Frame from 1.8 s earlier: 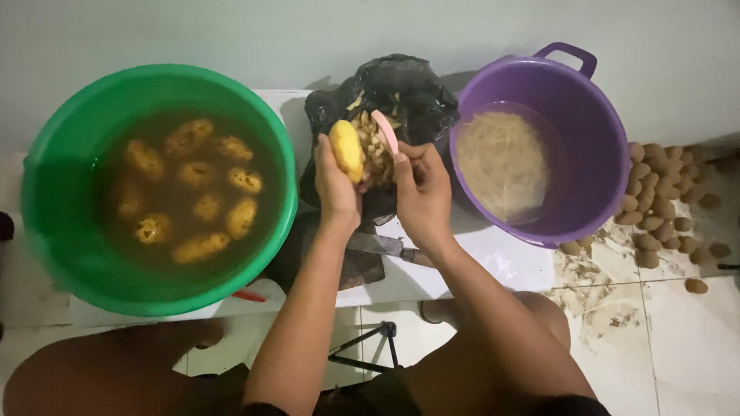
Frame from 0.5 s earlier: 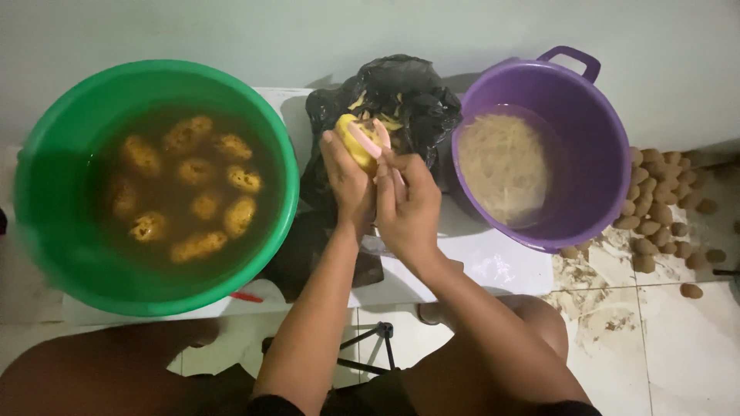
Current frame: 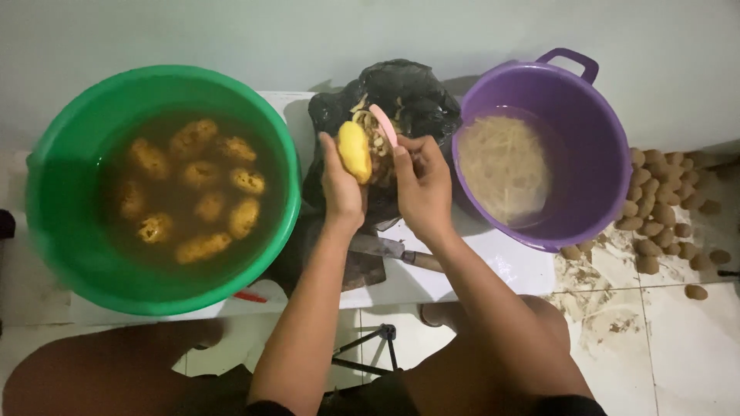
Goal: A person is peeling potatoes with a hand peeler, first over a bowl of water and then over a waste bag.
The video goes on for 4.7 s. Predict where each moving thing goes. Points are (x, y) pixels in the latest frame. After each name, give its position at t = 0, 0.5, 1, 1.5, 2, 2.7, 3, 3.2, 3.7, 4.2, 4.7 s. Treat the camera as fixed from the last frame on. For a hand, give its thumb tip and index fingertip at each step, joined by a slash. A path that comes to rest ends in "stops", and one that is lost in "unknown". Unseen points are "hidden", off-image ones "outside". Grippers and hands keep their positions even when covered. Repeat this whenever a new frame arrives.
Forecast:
yellow potato: (354, 151) (346, 131) (351, 133) (348, 132) (367, 142) (333, 150) (328, 146) (335, 143) (350, 130) (341, 131) (345, 134)
pink hand peeler: (388, 133) (373, 173) (376, 169) (371, 174) (383, 153) (390, 155) (392, 154) (397, 150) (412, 148) (371, 174) (371, 174)
left hand: (329, 127)/(359, 125) (329, 119)/(355, 125) (368, 143)/(318, 126) (374, 138)/(318, 119) (382, 154)/(340, 138) (300, 132)/(343, 145) (327, 119)/(334, 135) (338, 119)/(341, 130) (389, 119)/(349, 120) (313, 115)/(353, 117) (316, 133)/(341, 120)
right hand: (402, 151)/(395, 151) (383, 194)/(378, 188) (384, 188)/(381, 189) (379, 197)/(372, 193) (384, 172)/(383, 167) (408, 159)/(403, 160) (410, 156)/(398, 164) (413, 156)/(405, 157) (425, 159)/(419, 153) (380, 194)/(376, 184) (377, 193)/(374, 183)

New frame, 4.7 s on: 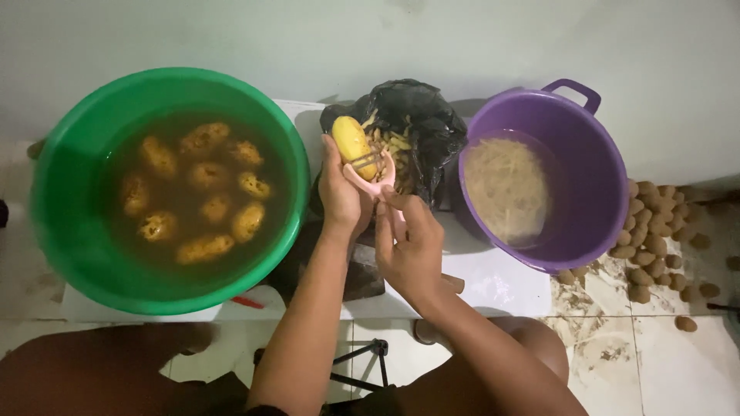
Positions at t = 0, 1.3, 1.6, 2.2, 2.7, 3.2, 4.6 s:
yellow potato: (354, 147) (366, 169) (354, 155) (355, 150) (369, 165) (363, 170) (344, 167)
pink hand peeler: (379, 187) (391, 151) (392, 171) (374, 189) (379, 164) (401, 147) (406, 160)
left hand: (326, 144)/(351, 133) (348, 150)/(354, 143) (336, 131)/(356, 134) (379, 156)/(319, 133) (377, 161)/(349, 146) (338, 136)/(370, 147) (329, 133)/(361, 157)
right hand: (384, 206)/(382, 196) (401, 163)/(395, 160) (403, 190)/(399, 184) (377, 208)/(376, 206) (392, 180)/(388, 180) (415, 166)/(410, 163) (422, 174)/(417, 170)

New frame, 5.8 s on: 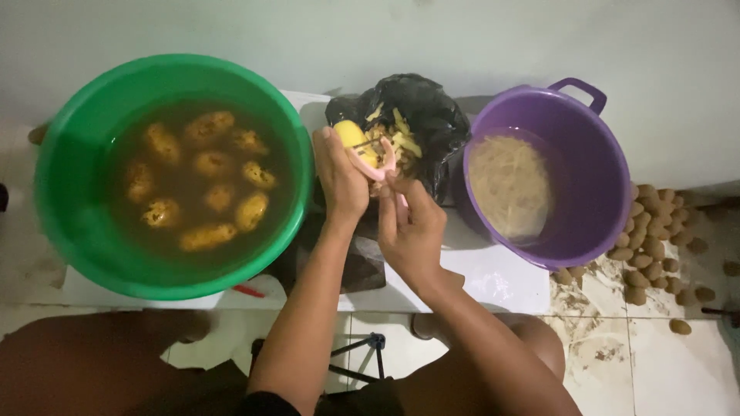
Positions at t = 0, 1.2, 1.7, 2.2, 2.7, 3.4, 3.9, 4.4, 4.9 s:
yellow potato: (355, 144) (352, 146) (360, 144) (383, 165) (352, 145) (358, 143) (372, 164) (355, 145) (378, 166)
pink hand peeler: (380, 172) (382, 182) (381, 177) (397, 144) (387, 176) (377, 178) (400, 139) (378, 176) (388, 152)
left hand: (325, 132)/(346, 141) (333, 130)/(356, 127) (333, 136)/(336, 125) (363, 151)/(377, 161) (334, 128)/(348, 120) (377, 154)/(327, 132) (350, 143)/(379, 151) (326, 134)/(349, 135) (360, 147)/(368, 150)
right hand: (390, 188)/(385, 185) (391, 197)/(387, 197) (386, 195)/(384, 192) (412, 163)/(408, 162) (400, 192)/(394, 191) (384, 193)/(381, 191) (412, 158)/(406, 161) (389, 192)/(386, 191) (403, 168)/(399, 170)

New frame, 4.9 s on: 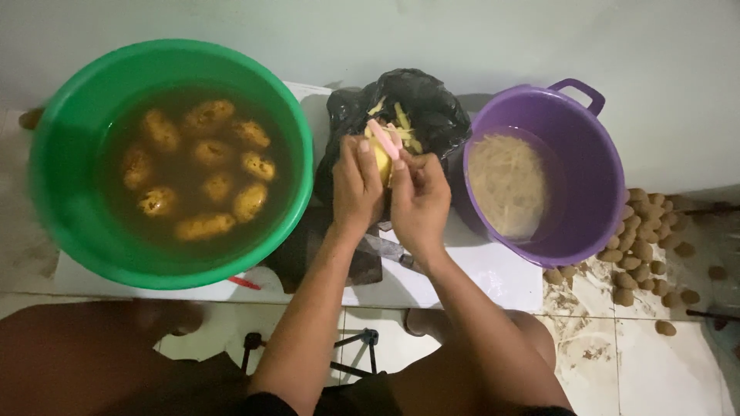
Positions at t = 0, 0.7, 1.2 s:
yellow potato: (378, 161) (354, 139) (361, 138)
pink hand peeler: (390, 147) (377, 181) (378, 173)
left hand: (362, 142)/(368, 145) (331, 115)/(365, 119) (335, 125)/(366, 127)
right hand: (404, 164)/(400, 165) (388, 197)/(381, 193) (384, 192)/(383, 186)

